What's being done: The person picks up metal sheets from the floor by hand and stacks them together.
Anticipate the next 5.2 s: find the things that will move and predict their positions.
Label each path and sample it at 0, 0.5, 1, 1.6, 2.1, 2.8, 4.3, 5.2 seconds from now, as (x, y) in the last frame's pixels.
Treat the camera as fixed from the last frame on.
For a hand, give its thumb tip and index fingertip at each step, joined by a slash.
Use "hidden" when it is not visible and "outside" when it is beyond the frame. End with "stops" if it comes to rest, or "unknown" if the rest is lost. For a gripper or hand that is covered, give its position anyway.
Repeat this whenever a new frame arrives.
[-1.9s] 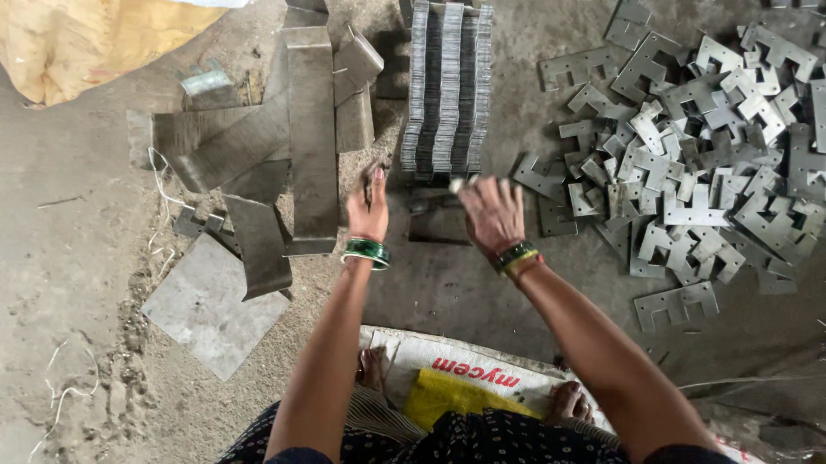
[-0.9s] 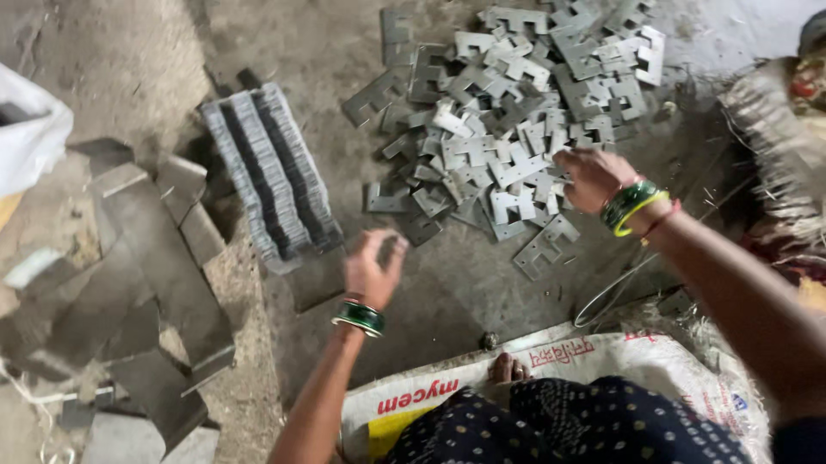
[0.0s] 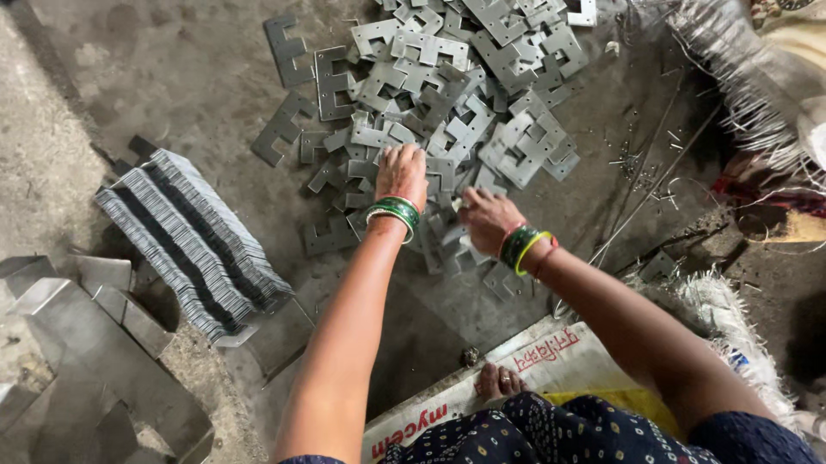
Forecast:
first bunch of E-shaped metal sheets: hidden hidden (391, 283) (406, 311) (410, 306) (417, 297) (394, 306) (411, 302)
left hand: (423, 179)/(420, 153) (396, 207)/(367, 197) (406, 312)/(392, 293) (403, 301)/(403, 289) (393, 285)/(404, 282) (383, 287)/(397, 281) (380, 311)/(391, 298) (392, 290)/(404, 285)
right hand: (475, 229)/(466, 219) (463, 245)/(460, 223) (517, 241)/(511, 235) (488, 277)/(490, 250) (473, 291)/(467, 290) (474, 293)/(469, 256) (451, 265)/(453, 245) (495, 168)/(490, 129)

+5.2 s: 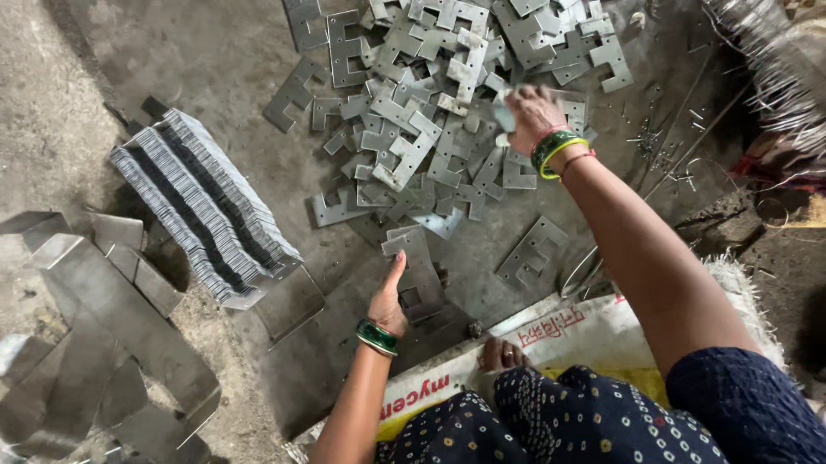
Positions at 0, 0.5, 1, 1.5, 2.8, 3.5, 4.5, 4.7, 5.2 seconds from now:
first bunch of E-shaped metal sheets: (416, 271) (433, 262) (439, 244) (439, 243) (438, 271) (431, 268) (417, 278) (433, 276) (441, 288)
grey E-shaped metal sheet: (532, 254) (532, 254) (532, 254) (532, 254) (532, 254) (532, 254) (532, 254) (532, 254) (501, 251)
left hand: (397, 257)/(410, 254) (407, 233)/(434, 236) (431, 235)/(437, 226) (433, 233)/(438, 228) (393, 238)/(438, 239) (404, 253)/(432, 249) (395, 265)/(418, 258) (390, 256)/(425, 247) (427, 282)/(439, 269)
right hand: (507, 138)/(504, 96) (551, 140)/(558, 120) (542, 165)/(535, 136) (576, 103)/(550, 83) (526, 183)/(536, 143) (510, 175)/(492, 147) (508, 167)/(494, 157) (470, 248)/(458, 209) (520, 243)/(505, 229)

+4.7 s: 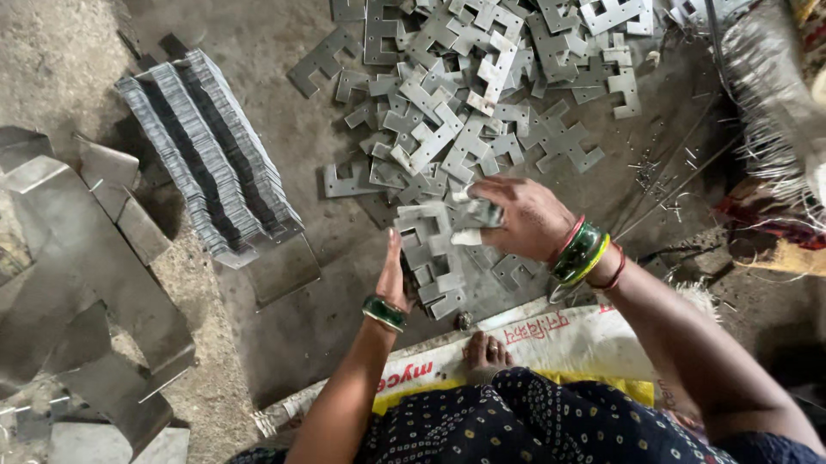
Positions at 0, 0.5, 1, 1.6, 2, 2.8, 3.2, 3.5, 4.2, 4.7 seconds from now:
first bunch of E-shaped metal sheets: (431, 260) (437, 273) (426, 278) (409, 283) (443, 269) (441, 273) (445, 263) (462, 261) (309, 246) (263, 256)
grey E-shaped metal sheet: (485, 255) (499, 246) hidden hidden hidden hidden hidden hidden hidden hidden
left hand: (393, 233)/(426, 232) (426, 264)/(437, 256) (412, 263)/(422, 256) (392, 272)/(408, 261) (424, 286)/(434, 261) (383, 244)/(398, 216) (388, 236)/(413, 219) (446, 278)/(446, 250) (301, 272)/(285, 235) (279, 267)/(248, 223)
right hand: (481, 232)/(476, 192) (518, 241)/(505, 227) (542, 277)/(525, 249) (489, 299)/(480, 279) (471, 296)/(484, 235) (452, 286)/(470, 242) (461, 279)/(480, 233) (475, 279)/(487, 233) (466, 277)/(480, 240) (477, 283)/(481, 248)

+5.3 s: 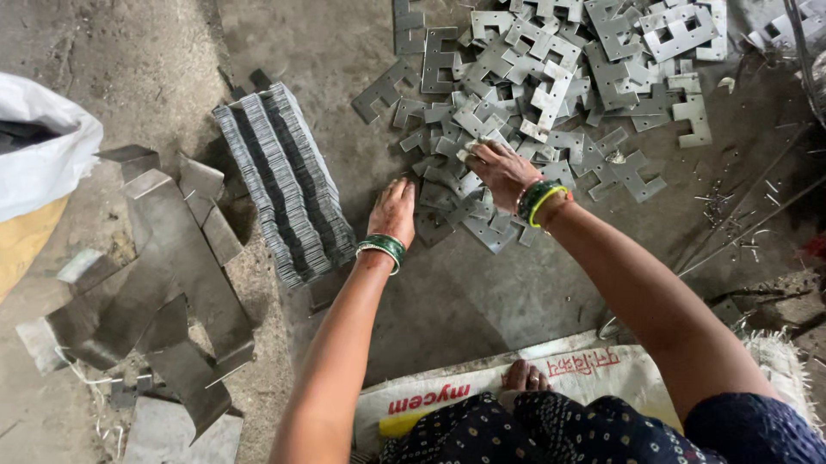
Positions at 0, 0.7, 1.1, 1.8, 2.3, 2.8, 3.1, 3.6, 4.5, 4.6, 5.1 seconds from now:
second bunch of E-shaped metal sheets: hidden (408, 205) (411, 224) (398, 250) (460, 282) (463, 309) (456, 302) (439, 289) (448, 302) (446, 302) (430, 293)
left hand: (405, 205)/(410, 179) (416, 222)/(405, 194) (430, 239)/(405, 208) (393, 251)/(389, 245) (451, 279)/(448, 272) (437, 273)/(468, 296) (447, 286)/(452, 275) (450, 292)/(436, 262) (424, 275)/(453, 269) (421, 274)/(446, 265) (408, 265)/(421, 262)
right hand: (498, 179)/(466, 153) (524, 163)/(526, 146) (526, 191)/(516, 168) (592, 241)/(596, 224) (524, 287)/(518, 264) (518, 333)/(502, 331) (552, 288)/(551, 276) (521, 268)/(505, 245) (557, 291)/(534, 271) (564, 288)/(542, 265) (496, 272)/(473, 252)

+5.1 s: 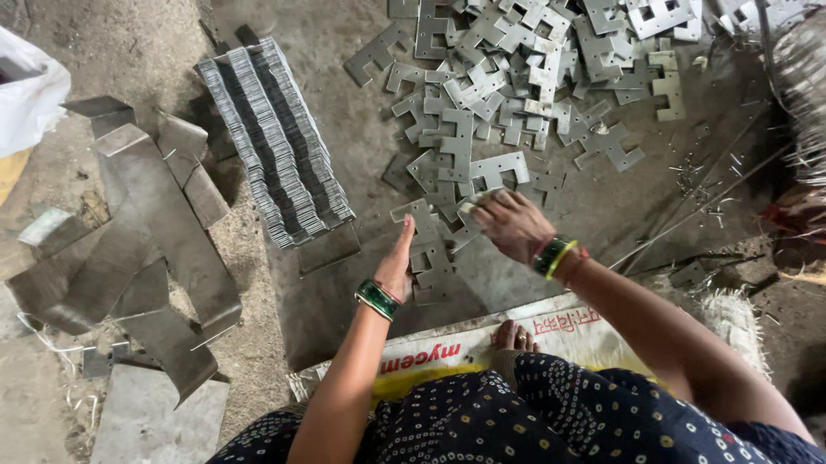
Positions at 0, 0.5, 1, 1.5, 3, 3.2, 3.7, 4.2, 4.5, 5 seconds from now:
second bunch of E-shaped metal sheets: (425, 251) (412, 248) (397, 232) (400, 233) (404, 248) (411, 241) (412, 250) (420, 250) stops
left hand: (405, 221)/(415, 223) (395, 215)/(426, 223) (393, 215)/(400, 209) (395, 212)/(398, 206) (376, 221)/(400, 224) (367, 212)/(401, 213) (365, 218)/(399, 218) (378, 222)/(400, 222) (391, 232)/(417, 234) (388, 228)/(417, 228)
right hand: (491, 227)/(470, 207) (447, 220)/(421, 191) (465, 145)/(467, 129) (454, 145)/(449, 120) (465, 219)/(453, 193) (468, 202)/(444, 179) (475, 188)/(459, 173) (497, 199)/(510, 173) (507, 199)/(509, 172) (509, 199)/(501, 188)

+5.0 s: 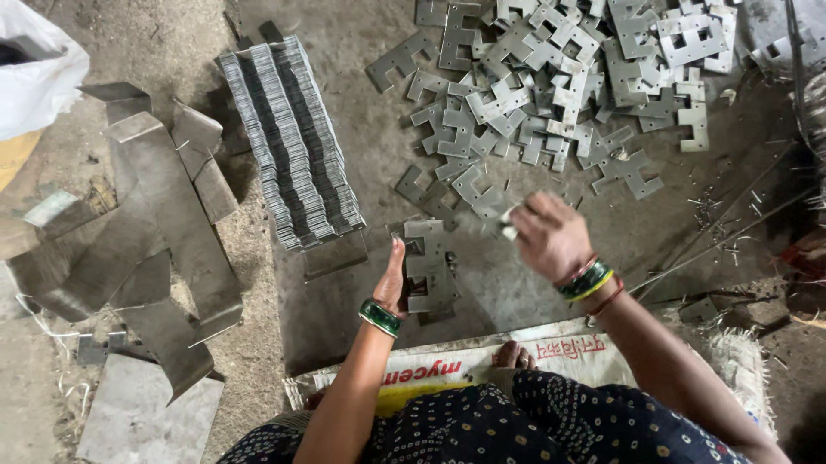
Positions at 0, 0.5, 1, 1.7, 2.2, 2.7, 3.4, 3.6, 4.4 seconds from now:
second bunch of E-shaped metal sheets: (427, 268) (426, 262) (417, 259) (434, 263) (444, 275) (445, 267) (459, 284) (460, 274) (458, 266)
left hand: (395, 241)/(425, 242) (411, 251)/(424, 250) (372, 240)/(408, 239) (422, 251)/(432, 248) (437, 269)/(442, 261) (449, 269)/(442, 251) (433, 254)/(464, 256) (457, 265)/(465, 258) (452, 244)/(437, 241)
right hand: (521, 223)/(514, 211) (484, 219)/(507, 181) (454, 216)/(458, 191) (493, 254)/(495, 231) (551, 237)/(548, 212) (485, 274)/(484, 255) (495, 250)/(497, 221) (518, 242)/(536, 214) (482, 284)/(491, 253)

